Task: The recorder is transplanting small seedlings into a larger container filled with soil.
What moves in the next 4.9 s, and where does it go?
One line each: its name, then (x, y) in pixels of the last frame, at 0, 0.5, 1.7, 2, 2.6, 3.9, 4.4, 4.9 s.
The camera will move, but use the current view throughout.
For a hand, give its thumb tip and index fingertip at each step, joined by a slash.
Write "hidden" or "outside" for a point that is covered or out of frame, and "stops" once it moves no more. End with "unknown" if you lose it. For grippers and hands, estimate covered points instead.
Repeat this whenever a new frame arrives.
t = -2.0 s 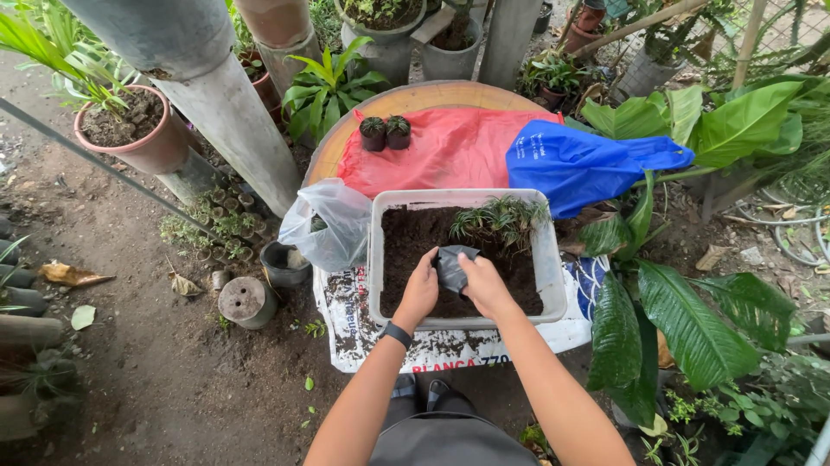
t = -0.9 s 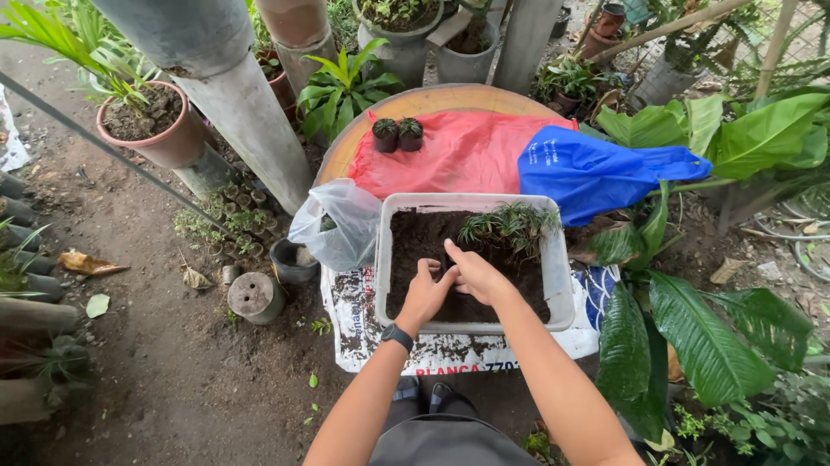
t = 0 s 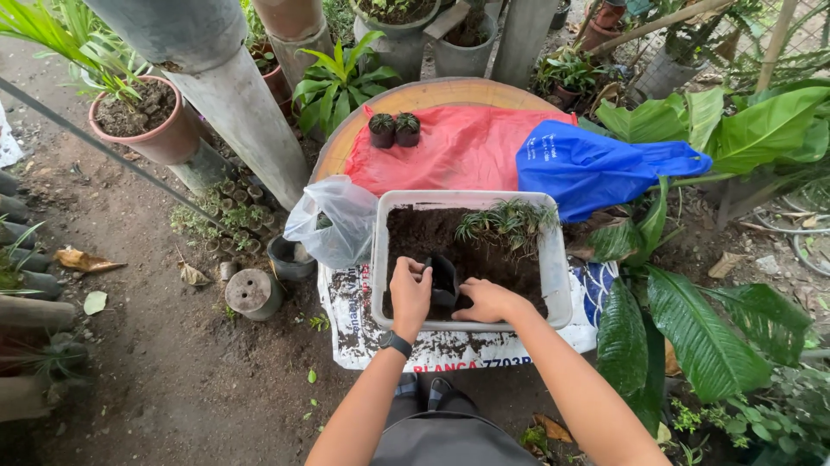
small black plastic planting bag: (441, 280) (447, 276) (446, 277) (447, 276) (448, 270) (448, 279) (445, 275) (463, 261)
left hand: (429, 268)/(417, 268) (432, 272)/(433, 263) (425, 274)/(431, 258) (429, 273)/(434, 258) (438, 275)/(440, 255) (428, 276)/(433, 268) (417, 254)/(416, 247) (429, 239)/(474, 243)
right hand: (456, 320)/(462, 294) (479, 297)/(475, 289) (468, 298)/(467, 284) (462, 312)/(464, 298) (457, 258)/(457, 257) (466, 278)/(457, 269) (479, 267)/(457, 248) (487, 256)/(477, 243)

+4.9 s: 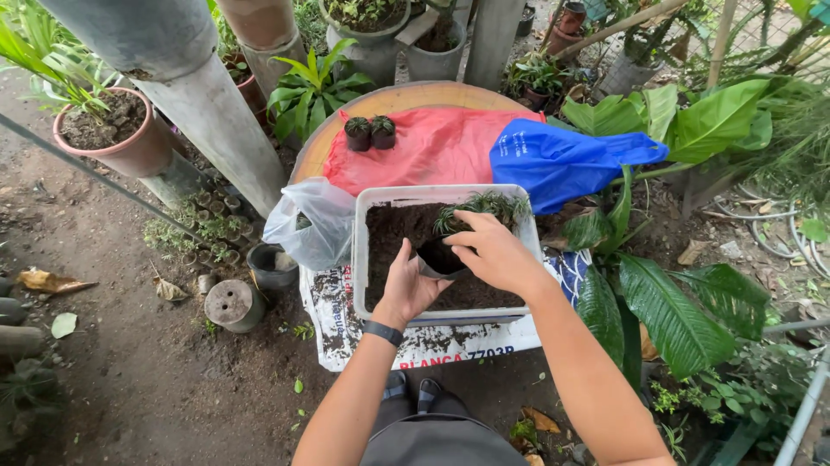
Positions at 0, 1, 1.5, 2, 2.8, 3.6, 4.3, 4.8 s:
small black plastic planting bag: (438, 259) (428, 248) (429, 257) (395, 256) (385, 257) (415, 264) (420, 267) (412, 264)
left hand: (405, 238)/(448, 241) (386, 235)/(437, 230) (395, 244)/(432, 232) (362, 247)/(402, 235) (353, 248)/(394, 237) (386, 253)/(419, 247) stops
right hand: (459, 251)/(449, 239) (458, 267)/(442, 248) (442, 268)/(447, 265) (455, 224)/(445, 219) (419, 269)/(420, 266) (446, 306)/(443, 299) (413, 248)/(414, 242) (415, 247)/(419, 242)

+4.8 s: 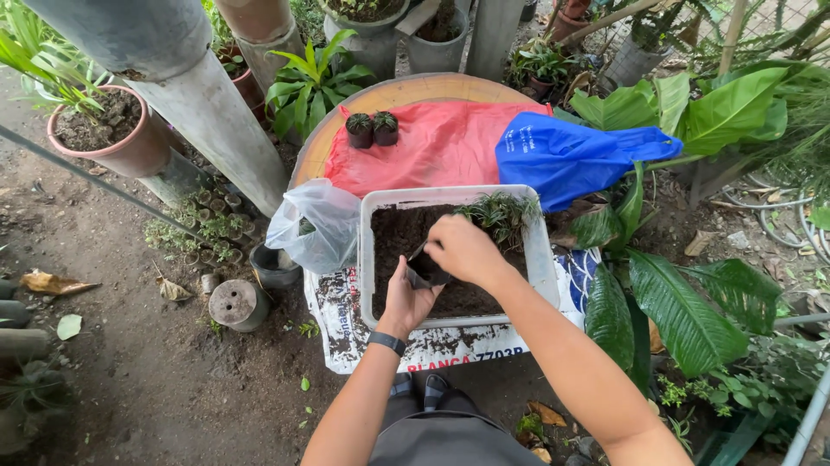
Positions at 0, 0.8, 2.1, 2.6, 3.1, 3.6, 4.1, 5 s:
small black plastic planting bag: (425, 268) (448, 282) (456, 278) (453, 279) stops
left hand: (401, 255)/(427, 248) (436, 275)/(430, 270) (437, 271)/(443, 266) (433, 275)/(420, 270) (436, 282)/(431, 287) stops
right hand: (429, 253)/(432, 246) (458, 268)/(462, 264) (482, 272)/(481, 261) (476, 316)/(471, 302) (447, 278)/(443, 269) (456, 277)/(451, 275) (449, 263)/(454, 261) (459, 261)/(451, 253)

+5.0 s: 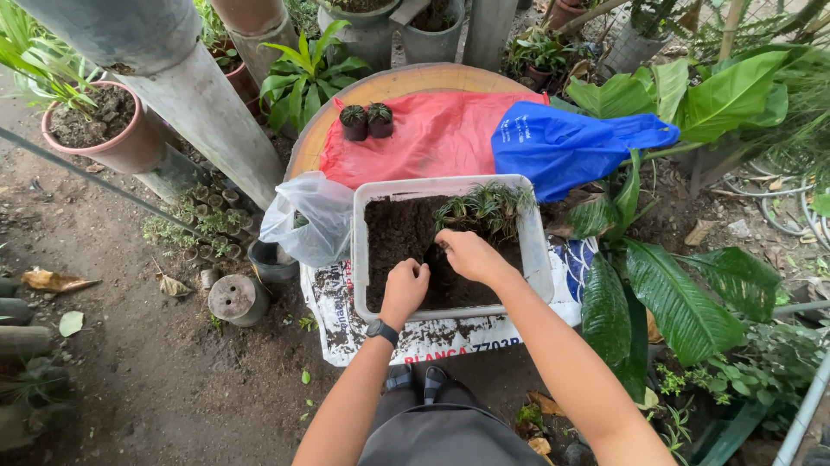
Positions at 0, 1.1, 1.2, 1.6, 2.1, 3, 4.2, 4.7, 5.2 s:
green spiky-leaved seedling: (450, 212) (450, 212) (450, 212) (450, 212) (450, 212) (444, 215) (451, 232) (454, 230) (451, 219)
left hand: (426, 264)/(418, 275) (422, 257)/(411, 263) (430, 259)/(421, 253) (424, 265)/(429, 257) (427, 263)/(430, 259) (408, 265)/(408, 255) (456, 248)/(451, 230) (460, 244)/(458, 235) (451, 229)/(451, 225)
right hand: (448, 249)/(441, 241) (458, 251)/(467, 252) (451, 259)/(455, 255) (462, 259)/(455, 248) (458, 263)/(452, 256) (455, 223)/(455, 217) (460, 242)/(460, 241) (468, 238)/(467, 234) (464, 256)/(453, 243)

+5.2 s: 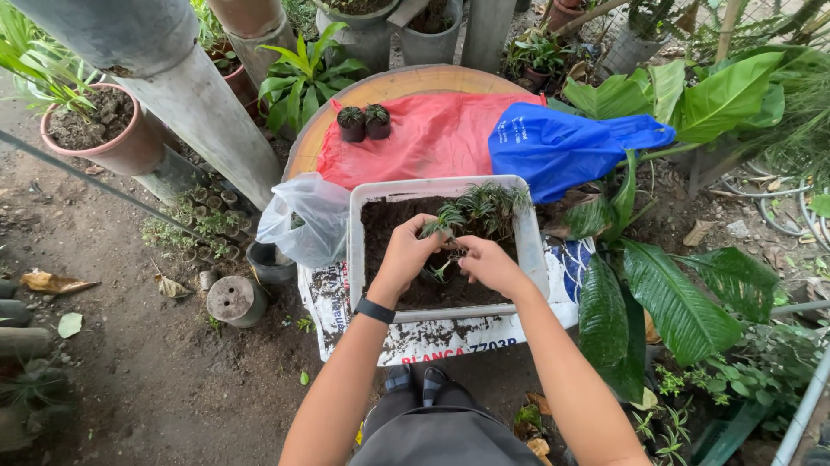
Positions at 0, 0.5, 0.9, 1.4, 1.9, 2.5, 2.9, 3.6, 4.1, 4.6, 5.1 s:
green spiky-leaved seedling: (446, 221) (444, 236) (434, 232) (438, 250) (437, 252) (434, 250) (434, 252) (438, 258) (438, 258) (439, 261) (442, 265)
left hand: (446, 231)/(446, 228) (440, 242)/(435, 237) (431, 237)/(427, 223) (428, 252)/(433, 240) (425, 257)/(429, 245) (418, 258)/(426, 243) (424, 258)/(426, 247) (425, 263)/(429, 250) (426, 263)/(427, 251) (428, 265)/(431, 254) (429, 270)/(436, 256)
right hand: (459, 259)/(448, 246) (470, 252)/(474, 247) (478, 283)/(480, 278) (450, 300)/(457, 260) (452, 297)/(465, 269) (458, 272)/(456, 268) (451, 260)/(444, 255) (438, 305)/(460, 269) (449, 273)/(463, 252) (452, 268)/(459, 258) (472, 254)/(464, 251)

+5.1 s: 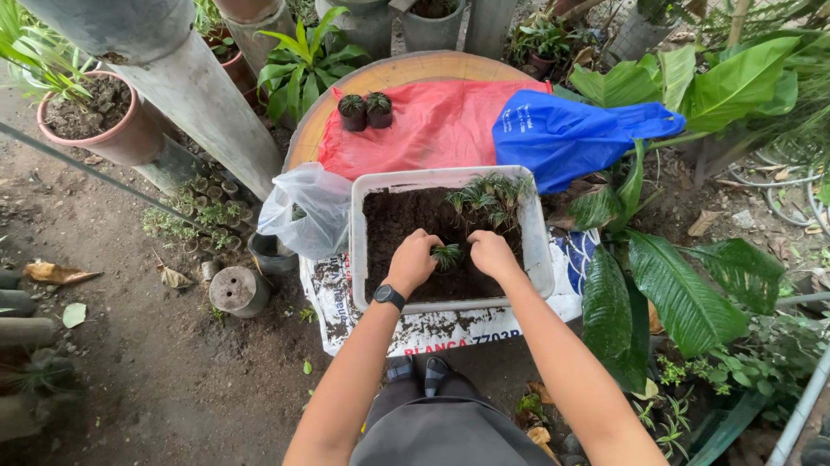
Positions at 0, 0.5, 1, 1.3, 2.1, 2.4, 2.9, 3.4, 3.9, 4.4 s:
small black plastic planting bag: (449, 255) (444, 250) (445, 250) (444, 250) (443, 251) (443, 249) (444, 252) (443, 249) (438, 249) (431, 252)
tiny green sprig with root: (500, 269) (500, 269) (500, 269) (500, 269) (500, 269) (500, 283) (473, 253) (471, 250) (488, 211) hidden
left hand: (433, 260)/(440, 246) (427, 259)/(438, 248) (432, 260)/(438, 248) (430, 259)/(438, 249) (423, 256)/(432, 251) (426, 258)/(436, 247) (428, 261)/(438, 245) (429, 259)/(436, 244) (428, 261)/(430, 238) (380, 239)/(382, 217)
right hand: (476, 244)/(468, 241) (456, 290)/(462, 269) (481, 277)/(478, 268) (477, 242)/(474, 235) (478, 249)/(465, 250) (508, 280)/(496, 280) (503, 224)/(503, 218) (483, 256)/(483, 250) (487, 208)/(485, 205) (386, 286)/(368, 262)

